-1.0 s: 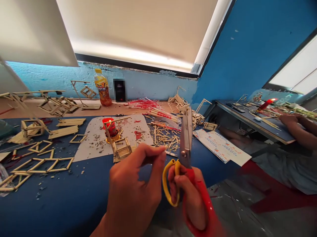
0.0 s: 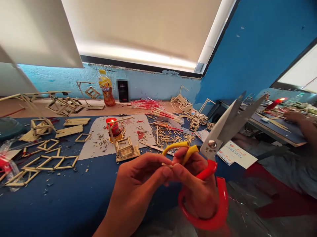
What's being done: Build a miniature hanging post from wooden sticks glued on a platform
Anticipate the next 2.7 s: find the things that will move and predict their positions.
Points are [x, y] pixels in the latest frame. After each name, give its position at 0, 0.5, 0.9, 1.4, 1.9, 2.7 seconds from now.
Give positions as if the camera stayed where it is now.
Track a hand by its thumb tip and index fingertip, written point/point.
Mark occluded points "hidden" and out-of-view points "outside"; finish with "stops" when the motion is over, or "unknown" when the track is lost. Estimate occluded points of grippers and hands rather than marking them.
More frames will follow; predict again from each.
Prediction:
red and yellow scissors: [210, 150] [181, 178] [171, 180] [171, 179] [171, 182] [173, 186]
short wooden stick: [167, 165] [154, 161] [160, 162] [159, 159] [159, 165] [161, 170]
left hand: [172, 166]/[174, 167] [160, 164]/[155, 165] [161, 157]/[159, 168] [146, 185]/[161, 176] [153, 172]/[155, 174] [166, 173]/[161, 181]
right hand: [177, 163]/[177, 155] [184, 206]/[165, 179] [170, 208]/[163, 182] [168, 203]/[162, 198] [165, 207]/[163, 186] [171, 213]/[158, 177]

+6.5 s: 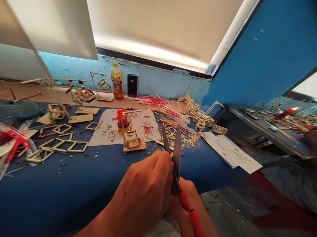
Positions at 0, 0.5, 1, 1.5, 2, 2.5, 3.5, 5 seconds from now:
red and yellow scissors: [175, 184] [173, 185] [174, 186] [172, 186] hidden hidden [175, 173] [176, 135]
short wooden stick: [172, 155] [170, 158] [169, 160] [166, 162] hidden hidden [166, 160] [88, 118]
left hand: [164, 165]/[169, 182] [159, 163]/[165, 180] [161, 167]/[162, 187] [158, 171]/[162, 189] [154, 166]/[162, 181] [149, 167]/[158, 182] [158, 166]/[160, 184] [90, 122]/[96, 113]

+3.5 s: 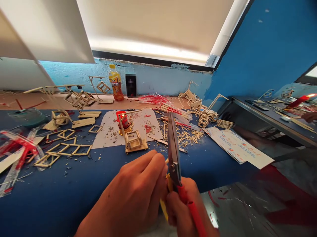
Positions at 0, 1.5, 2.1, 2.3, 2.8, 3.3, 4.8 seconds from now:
red and yellow scissors: [175, 174] [183, 144] stops
short wooden stick: [167, 161] [86, 123] [94, 125] [106, 136] [127, 142] hidden hidden
small stick cube frame: [134, 140] [134, 140] [151, 129] [153, 128] stops
left hand: [159, 167]/[161, 185] [88, 126]/[93, 118] [95, 128]/[98, 121] [108, 136]/[104, 134] [122, 140]/[111, 149] [103, 124]/[98, 129] [128, 146]/[132, 147]
right hand: [172, 185]/[166, 192] [141, 147]/[143, 122] [151, 132]/[150, 123] [155, 129]/[155, 119] [123, 145]/[130, 132] [135, 143]/[130, 137] [134, 146]/[126, 137]

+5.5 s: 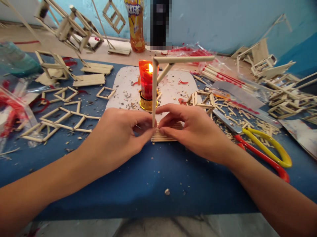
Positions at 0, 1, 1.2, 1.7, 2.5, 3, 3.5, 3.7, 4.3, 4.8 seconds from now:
short wooden stick: hidden [158, 126] [158, 127] [158, 128] [157, 129] [160, 119] hidden hidden [152, 145] hidden
stick platform with hanging post: [166, 134] [166, 134] [166, 134] [166, 134] [166, 134] [166, 134] [166, 134] [166, 134] [162, 136] [152, 132]
left hand: [154, 129]/[159, 133] [154, 131]/[156, 132] [154, 131]/[154, 131] [158, 131]/[156, 133] [159, 131]/[156, 135] [155, 130]/[151, 134] unknown
right hand: [162, 129]/[152, 116] [161, 130]/[152, 120] [160, 131]/[153, 119] [157, 133]/[154, 124] [161, 133]/[155, 127] [158, 129]/[153, 119] unknown

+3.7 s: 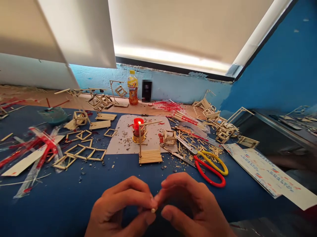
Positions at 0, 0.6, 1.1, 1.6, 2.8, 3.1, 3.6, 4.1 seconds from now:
short wooden stick: [154, 209] [141, 163] hidden hidden [117, 174] [122, 174] [117, 175] [124, 181]
small stick cube frame: [170, 138] [170, 138] [171, 136] [175, 133] stops
stick platform with hanging post: [150, 157] [148, 159] [142, 156] [139, 157] stops
translucent hot glue stick: hidden hidden hidden hidden [149, 118] [144, 121] stops
left hand: [156, 210]/[158, 211] [143, 161]/[141, 166] [137, 155]/[135, 163] [132, 158]/[129, 167] [120, 170]/[120, 177] [124, 171]/[124, 176] [121, 174]/[117, 178] [126, 178]/[125, 183]
right hand: [160, 217]/[162, 183] [151, 173]/[144, 157] [170, 141]/[167, 131] [170, 133]/[165, 124] [153, 116]/[155, 119] [146, 119]/[147, 116] [148, 121]/[146, 116] [148, 120]/[149, 116]

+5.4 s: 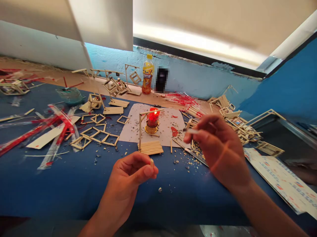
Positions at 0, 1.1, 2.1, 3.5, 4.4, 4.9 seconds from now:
short wooden stick: [152, 162] [174, 171] [171, 172] [134, 112] [110, 147] [142, 161]
translucent hot glue stick: [192, 132] [183, 167] [181, 166] [161, 109] [162, 110] [195, 178]
left hand: [157, 164]/[151, 167] [178, 172]/[170, 177] [176, 172]/[170, 177] [137, 113]/[135, 113] [115, 143]/[116, 146] [145, 156]/[145, 161]
right hand: [196, 131]/[201, 127] [193, 166]/[196, 166] [185, 165]/[193, 165] [163, 110]/[164, 108] [167, 111]/[169, 109] [200, 182]/[207, 183]

